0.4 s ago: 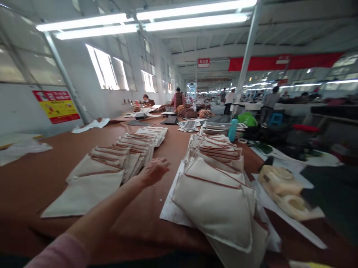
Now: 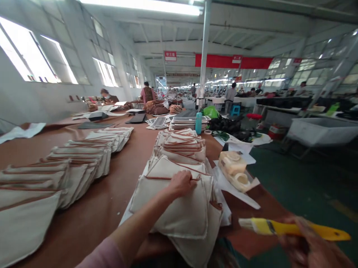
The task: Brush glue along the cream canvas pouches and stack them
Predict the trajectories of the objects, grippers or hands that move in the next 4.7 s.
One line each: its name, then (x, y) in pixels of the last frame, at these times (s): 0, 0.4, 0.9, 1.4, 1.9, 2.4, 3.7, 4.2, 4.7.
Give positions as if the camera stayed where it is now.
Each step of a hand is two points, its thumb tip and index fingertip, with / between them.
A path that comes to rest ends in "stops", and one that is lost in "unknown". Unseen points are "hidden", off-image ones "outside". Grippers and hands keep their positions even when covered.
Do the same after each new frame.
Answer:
yellow-handled glue brush: (294, 229) (269, 207) (309, 247) (302, 263) (245, 241) (236, 227) outside (302, 183) (255, 172)
cream canvas pouch: (171, 206) (175, 216) (156, 235) (139, 261) (147, 265) (151, 264) outside (166, 231) (161, 209)
left hand: (194, 182)/(192, 183) (193, 195)/(191, 195) (173, 205)/(172, 208) (167, 232)/(171, 233) (176, 229)/(178, 219) (182, 238)/(189, 237) (182, 213)/(184, 218) unknown
right hand: (291, 216)/(285, 222) (274, 201)/(267, 204) (307, 234)/(301, 236) (302, 253)/(289, 240) (237, 232)/(234, 230) (231, 219)/(228, 221) outside (301, 177)/(292, 183) (250, 169)/(254, 178)

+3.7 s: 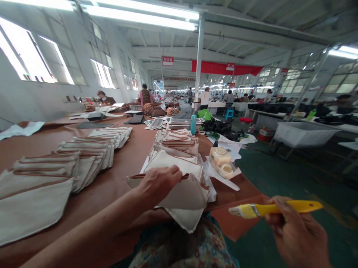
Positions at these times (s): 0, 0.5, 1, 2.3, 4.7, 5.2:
yellow-handled glue brush: (275, 208) (260, 163) (235, 162) (225, 170) hidden hidden
cream canvas pouch: (173, 194) (162, 195) (153, 196) (171, 211) hidden (54, 200)
cream canvas pouch: (173, 165) (173, 165) (173, 165) (173, 165) (173, 165) (174, 173)
right hand: (276, 199)/(273, 203) (258, 158)/(255, 164) (232, 160)/(235, 167) (223, 166)/(221, 170) unknown

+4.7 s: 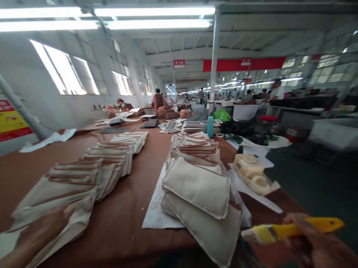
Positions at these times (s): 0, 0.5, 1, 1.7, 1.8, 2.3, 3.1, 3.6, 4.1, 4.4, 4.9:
yellow-handled glue brush: hidden hidden (321, 226) (293, 208) (310, 211) (318, 222) (311, 246) outside (276, 173) (270, 173) (285, 184)
cream canvas pouch: (196, 186) (203, 181) (206, 185) (240, 251) (239, 256) outside outside outside (218, 207) (200, 202) (200, 210)

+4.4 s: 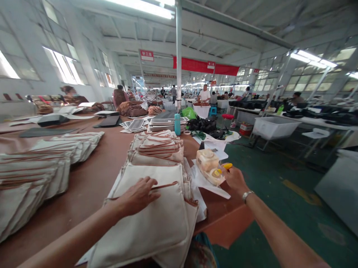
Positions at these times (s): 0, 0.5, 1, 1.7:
yellow-handled glue brush: (223, 169) (230, 179) (210, 200) (232, 211)
cream canvas pouch: (143, 223) (145, 229) (151, 259) outside
left hand: (159, 193)/(157, 190) (169, 194)/(171, 195) (176, 213)/(176, 217) (178, 255)/(178, 251)
right hand: (220, 168)/(221, 170) (228, 179)/(225, 178) (213, 192)/(215, 205) (236, 205)/(229, 206)

